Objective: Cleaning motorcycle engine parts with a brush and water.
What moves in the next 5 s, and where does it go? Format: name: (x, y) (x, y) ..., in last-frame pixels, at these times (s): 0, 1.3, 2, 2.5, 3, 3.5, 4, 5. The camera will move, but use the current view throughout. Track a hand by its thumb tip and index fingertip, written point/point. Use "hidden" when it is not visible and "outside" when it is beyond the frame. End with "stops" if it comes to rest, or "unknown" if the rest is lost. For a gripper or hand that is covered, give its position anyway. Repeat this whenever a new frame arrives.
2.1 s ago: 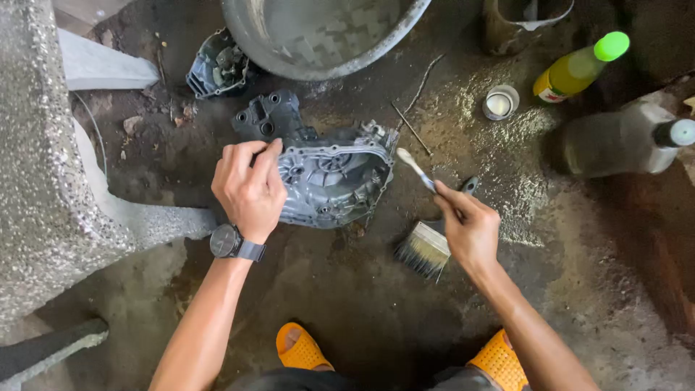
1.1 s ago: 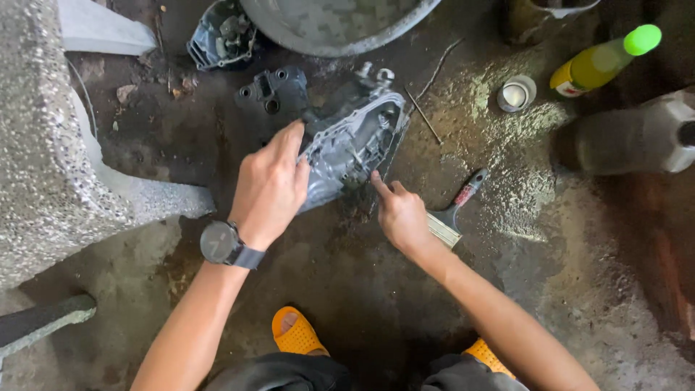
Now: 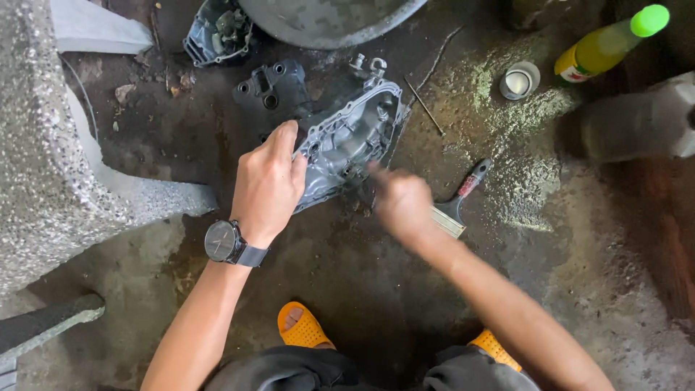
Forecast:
large silver engine crankcase cover: (343, 143) (344, 141) (345, 145) (348, 148) (345, 148) (347, 144) (348, 146) (320, 133)
blue and white toothbrush: (367, 165) (361, 189) (358, 191) (396, 138) (363, 163) (354, 172) (359, 152) (371, 136)
left hand: (301, 155)/(295, 124) (299, 155)/(291, 121) (298, 155)/(289, 123) (300, 156)/(294, 122) (291, 152)/(286, 125) (292, 147)/(281, 121) (295, 151)/(287, 125) (270, 131)/(260, 106)
right hand: (377, 186)/(369, 169) (377, 212)/(369, 195) (381, 206)/(375, 193) (411, 167)/(404, 150) (376, 179)/(368, 159) (379, 180)/(369, 168) (365, 165)/(360, 152) (405, 145)/(380, 125)

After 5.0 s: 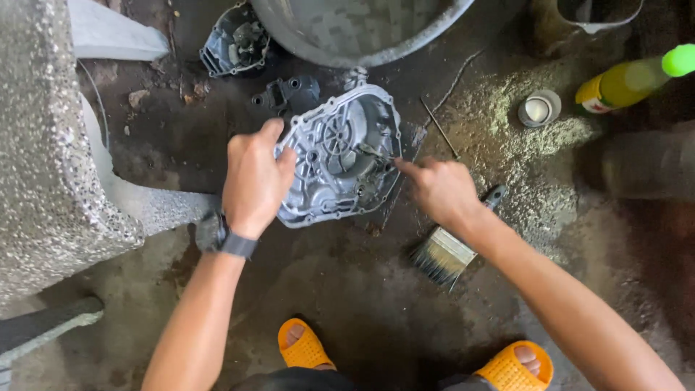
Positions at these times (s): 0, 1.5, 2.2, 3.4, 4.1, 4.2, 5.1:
large silver engine crankcase cover: (338, 154) (359, 137) (369, 136) (373, 156) (390, 154) (396, 159) (400, 162)
blue and white toothbrush: (387, 160) (426, 136) (426, 142) (417, 193) (410, 195) stops
left hand: (289, 149)/(283, 124) (328, 120)/(327, 107) (339, 109)/(337, 109) (331, 147)/(333, 114) (343, 155)/(347, 122) (342, 165)/(349, 132) (350, 173)/(356, 141)
right hand: (420, 171)/(397, 150) (451, 168)/(431, 149) (470, 158)/(442, 131) (437, 219)/(430, 197) (416, 214)/(413, 199) (416, 212)/(412, 199) (421, 201)/(409, 193)

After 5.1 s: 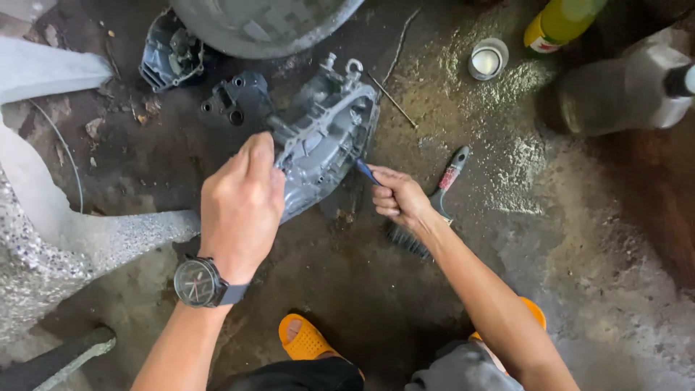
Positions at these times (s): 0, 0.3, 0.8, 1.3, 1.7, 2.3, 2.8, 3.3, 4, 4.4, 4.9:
large silver engine crankcase cover: (324, 144) (324, 138) (330, 138) (329, 149) (318, 155) (317, 157) (317, 154) (316, 154) (290, 170) (317, 142) (319, 146)
blue and white toothbrush: (366, 171) (373, 165) (374, 171) (376, 174) (380, 186) (363, 215) (362, 210) (357, 207) (406, 113) (342, 60) (328, 72)
left hand: (275, 169)/(269, 135) (276, 157)/(271, 123) (285, 158)/(280, 123) (278, 160)/(271, 126) (272, 164)/(263, 132) (263, 170)/(250, 139) (260, 175)/(248, 142) (260, 179)/(248, 150) (227, 195)/(216, 169) (260, 189)/(251, 184) (283, 143)/(237, 94)
right hand: (381, 173)/(368, 167) (386, 189)/(379, 172) (402, 200)/(382, 167) (395, 206)/(382, 176) (407, 205)/(388, 179) (383, 227)/(374, 211) (377, 231)/(369, 218) (386, 215)/(372, 207) (374, 154)/(380, 129) (357, 90)/(359, 74) (346, 94)/(345, 79)

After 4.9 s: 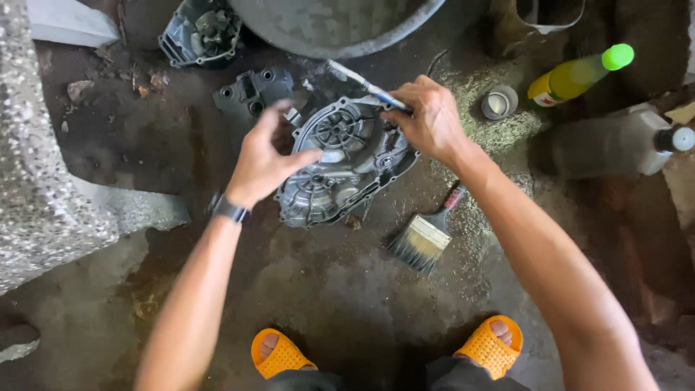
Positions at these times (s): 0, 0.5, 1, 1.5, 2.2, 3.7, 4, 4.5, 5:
blue and white toothbrush: (374, 90) (559, 72) (489, 113) (431, 147) (417, 159) (377, 192) (373, 197) (366, 183) (372, 196)
left hand: (317, 149)/(279, 88) (303, 135)/(300, 93) (297, 147)/(292, 93) (304, 142)/(297, 90) (310, 149)/(301, 104) (309, 154)/(293, 104) (308, 158)/(302, 102) (306, 157)/(312, 102) (303, 157)/(302, 103)
right hand: (385, 115)/(387, 101) (555, 96)/(560, 82) outside (475, 186)/(452, 152) (433, 180)/(418, 163) (392, 216)/(385, 201) (396, 212)/(386, 199) (402, 186)/(392, 181) (393, 212)/(381, 204)

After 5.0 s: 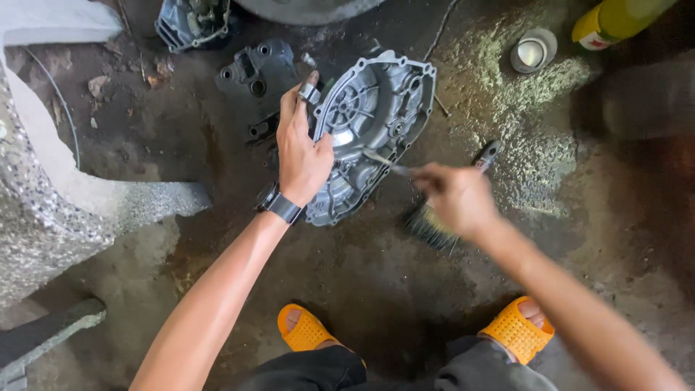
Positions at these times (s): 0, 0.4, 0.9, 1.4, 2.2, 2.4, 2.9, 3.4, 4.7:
large silver engine crankcase cover: (364, 133) (367, 135) (376, 132) (376, 130) (370, 135) (368, 136) (349, 137) (347, 135) (354, 127)
blue and white toothbrush: (397, 168) (375, 162) (360, 164) (403, 112) (400, 136) (423, 150) (416, 100) (417, 112) (421, 148)
left hand: (320, 134)/(312, 75) (325, 137)/(321, 75) (330, 128)/(323, 73) (331, 132)/(324, 70) (323, 132)/(315, 73) (320, 128)/(309, 76) (303, 131)/(292, 90) (301, 133)/(286, 95) (311, 129)/(298, 107)
right hand: (421, 183)/(408, 176) (408, 179)/(392, 161) (393, 183)/(380, 168) (432, 160)/(417, 133) (427, 171)/(415, 151) (440, 178)/(434, 160) (437, 122)/(433, 103) (438, 129)/(430, 115) (436, 167)/(436, 155)

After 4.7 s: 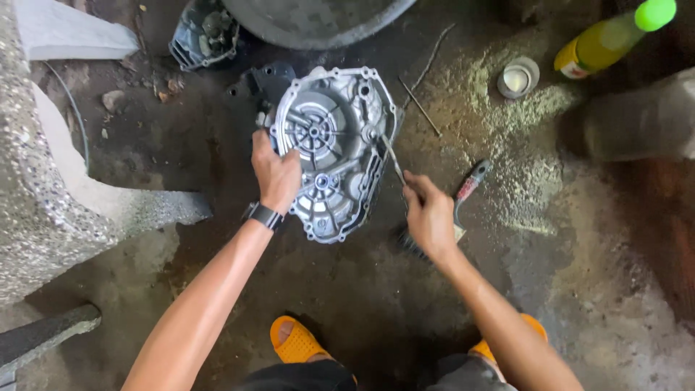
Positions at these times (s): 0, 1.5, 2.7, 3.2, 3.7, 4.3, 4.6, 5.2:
large silver engine crankcase cover: (331, 150) (314, 116) (338, 157) (344, 146) (342, 146) (343, 142) (351, 137) (348, 137)
blue and white toothbrush: (399, 171) (450, 174) (489, 117) stops
wide paintbrush with red and black handle: (454, 212) (454, 212) (467, 196) outside outside (404, 120) (381, 65) (378, 103)
left hand: (291, 151)/(279, 130) (277, 134)/(262, 118) (317, 185)/(303, 174) (317, 171)/(296, 158) (316, 174)/(303, 162) (319, 167)/(303, 154) (324, 162)/(300, 161) (324, 161)/(300, 158)
right hand: (406, 189)/(407, 177) (457, 199)/(460, 183) (475, 182)/(480, 186) (591, 1)/(608, 3) outside (409, 136)/(420, 124) (390, 86)/(402, 88) (387, 107)/(395, 92)

